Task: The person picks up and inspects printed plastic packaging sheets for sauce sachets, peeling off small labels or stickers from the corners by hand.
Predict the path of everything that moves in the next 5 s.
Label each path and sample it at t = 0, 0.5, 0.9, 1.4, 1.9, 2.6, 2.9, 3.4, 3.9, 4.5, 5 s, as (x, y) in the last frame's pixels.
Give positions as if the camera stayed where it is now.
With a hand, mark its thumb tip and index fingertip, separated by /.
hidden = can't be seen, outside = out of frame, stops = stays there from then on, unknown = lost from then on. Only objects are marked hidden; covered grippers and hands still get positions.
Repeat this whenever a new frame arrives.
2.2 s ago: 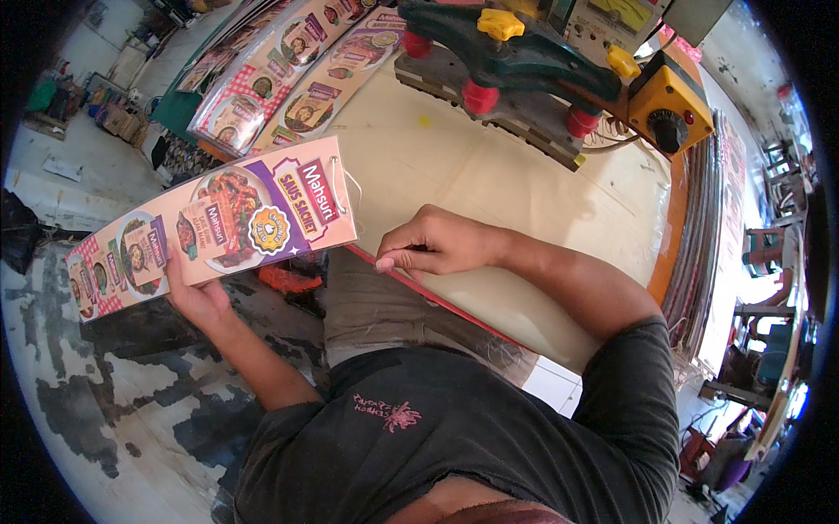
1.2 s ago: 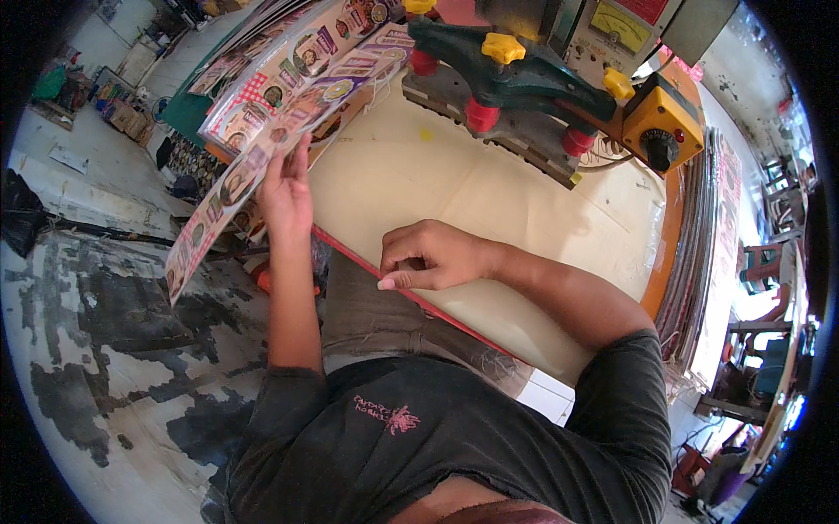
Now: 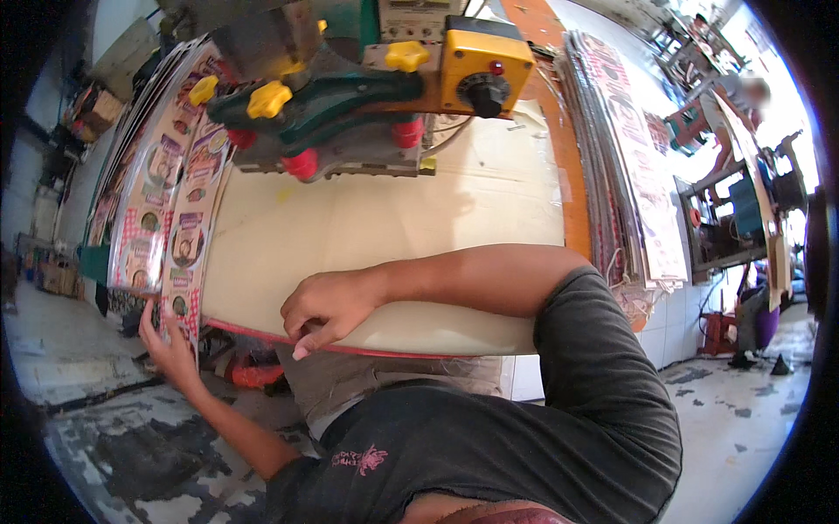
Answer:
pink Mahsuri sauce sachet packaging sheet: (195, 210) (203, 206) (193, 211) (161, 237) (151, 248) (173, 234) stops
pink Mahsuri sauce sachet packaging sheet: (163, 168) (163, 168) (163, 168) (163, 168) (163, 168) (163, 168) (166, 173) (165, 173) (167, 176) (110, 203) (170, 287)
left hand: (169, 310)/(152, 301) (196, 330)/(162, 308) (207, 340)/(166, 307) (211, 334)/(169, 300) (213, 332)/(173, 300) (153, 291)/(128, 284) (147, 289)/(129, 281) (143, 285)/(131, 281) (147, 270)/(141, 266) (116, 344)/(118, 333) (163, 428)/(146, 427)
right hand: (308, 359)/(313, 341) (305, 359)/(313, 343) (306, 361)/(311, 342) (310, 358)/(319, 341) (310, 356)/(320, 338) (311, 354)/(320, 337) (310, 354)/(319, 337) (310, 354)/(319, 337) (311, 353)/(315, 340) (311, 352)/(316, 339) (296, 339)/(310, 331)

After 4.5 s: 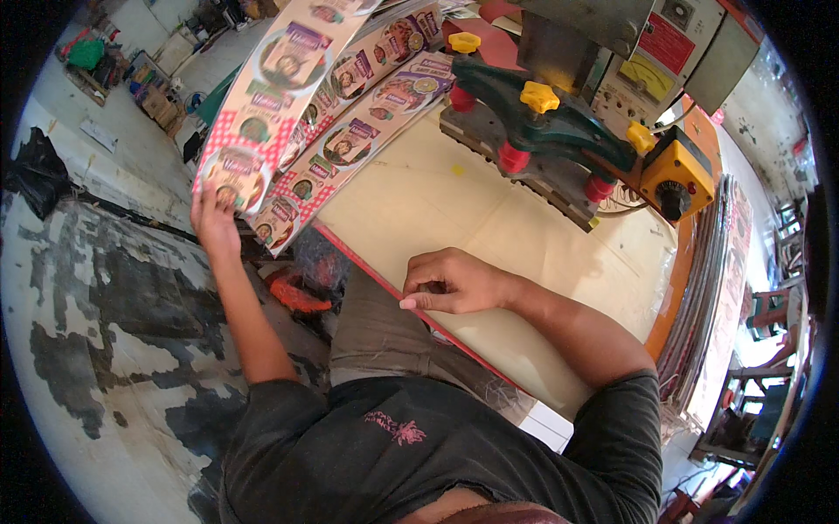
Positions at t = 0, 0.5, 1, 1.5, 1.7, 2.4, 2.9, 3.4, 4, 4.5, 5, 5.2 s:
pink Mahsuri sauce sachet packaging sheet: (286, 68) (291, 173) (289, 228) (364, 264) (384, 278) (411, 306) (411, 305) (408, 306) (416, 314) stops
left hand: (209, 183)/(216, 176) (190, 280)/(174, 267) (170, 307)/(168, 287) (141, 335)/(136, 316) (141, 380)/(137, 371) (213, 445)/(197, 427) (357, 243)/(363, 218) (428, 273)/(440, 242) (435, 271)/(446, 241) stops
right hand: (412, 307)/(419, 299) (412, 289)/(421, 290) (409, 297)/(395, 274) (412, 289)/(394, 249) (422, 294)/(408, 251) (454, 292)/(453, 257) (463, 290)/(448, 253) (473, 283)/(455, 245) (490, 284)/(464, 245) stops

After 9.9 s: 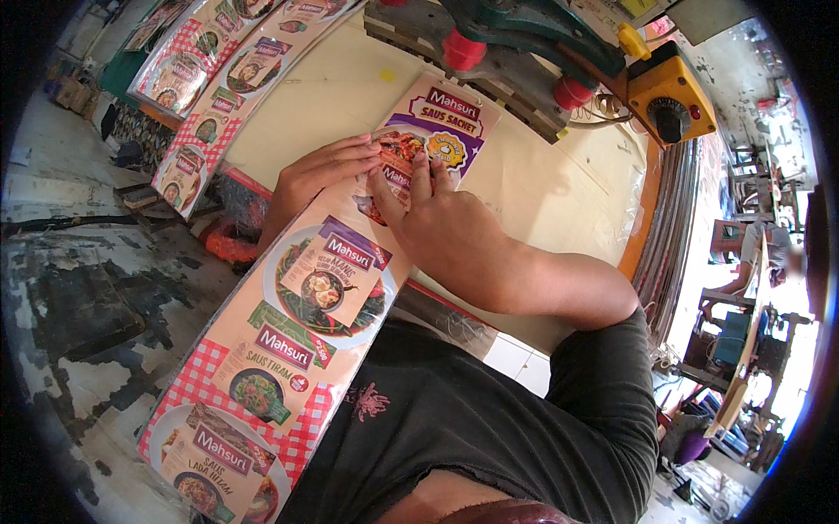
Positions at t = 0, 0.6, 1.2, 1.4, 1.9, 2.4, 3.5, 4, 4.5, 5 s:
pink Mahsuri sauce sachet packaging sheet: (345, 250) (346, 250) (297, 241) (247, 235) (171, 261) (174, 257) (184, 294) (188, 313) (184, 311) (171, 278)
left hand: (367, 204)/(376, 158) (364, 200)/(376, 158) (331, 202)/(332, 156) (286, 178)/(283, 161) (175, 214)/(181, 194) (180, 214)/(185, 190) (151, 222)/(168, 229) (141, 250)/(172, 262) (138, 247)/(170, 256) (128, 213)/(149, 219)
right hand: (419, 208)/(388, 165) (419, 209)/(388, 164) (384, 227)/(368, 170) (348, 252)/(348, 184) (370, 129)/(383, 138) (367, 141)/(373, 152) (366, 149)/(367, 158) (370, 155)/(370, 161) (370, 146)/(364, 154) (358, 156)/(354, 158)

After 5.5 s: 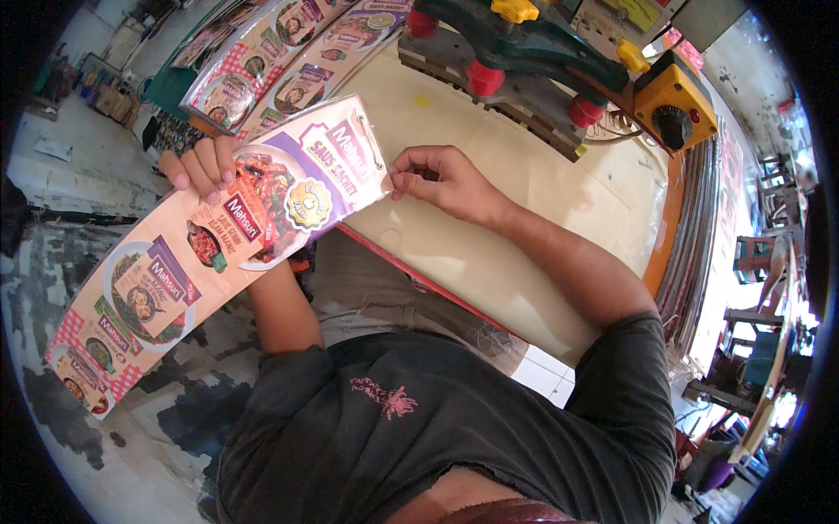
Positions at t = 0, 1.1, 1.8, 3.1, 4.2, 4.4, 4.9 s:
pink Mahsuri sauce sachet packaging sheet: (204, 245) (210, 247) (260, 297) (273, 314) (286, 326) (290, 323) (233, 264)
left hand: (174, 179)/(186, 186) (173, 186)/(191, 190) (203, 245)/(230, 242) (233, 251)/(266, 257) (254, 286)/(302, 290) (250, 288)/(303, 290) (190, 199)/(208, 209)
right hand: (395, 183)/(394, 185) (403, 188)/(405, 179) (408, 179)/(409, 166) (418, 131)/(413, 130) (427, 132)/(425, 142) (429, 131)/(422, 140) (438, 121)/(430, 126)

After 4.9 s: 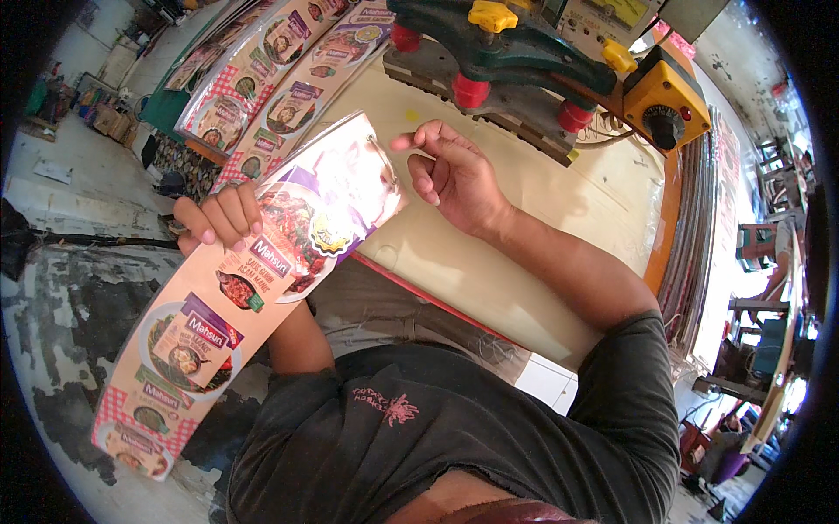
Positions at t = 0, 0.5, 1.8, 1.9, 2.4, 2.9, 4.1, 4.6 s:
pink Mahsuri sauce sachet packaging sheet: (236, 291) (162, 221) (226, 242) (239, 236) (245, 201) (219, 140) (314, 98) (314, 98)
left hand: (189, 230)/(208, 238) (149, 151)/(155, 168) (223, 189)/(231, 175) (220, 198)/(234, 177) (232, 284)/(268, 213) (208, 164)/(227, 144) (583, 291)/(583, 277) (566, 296)/(555, 278)
right hand: (430, 136)/(422, 142) (392, 195)/(391, 207) (397, 188)/(371, 209) (409, 177)/(382, 197) (418, 158)/(397, 182) (384, 201)/(361, 216) (386, 290)/(404, 277) (381, 290)/(397, 276)

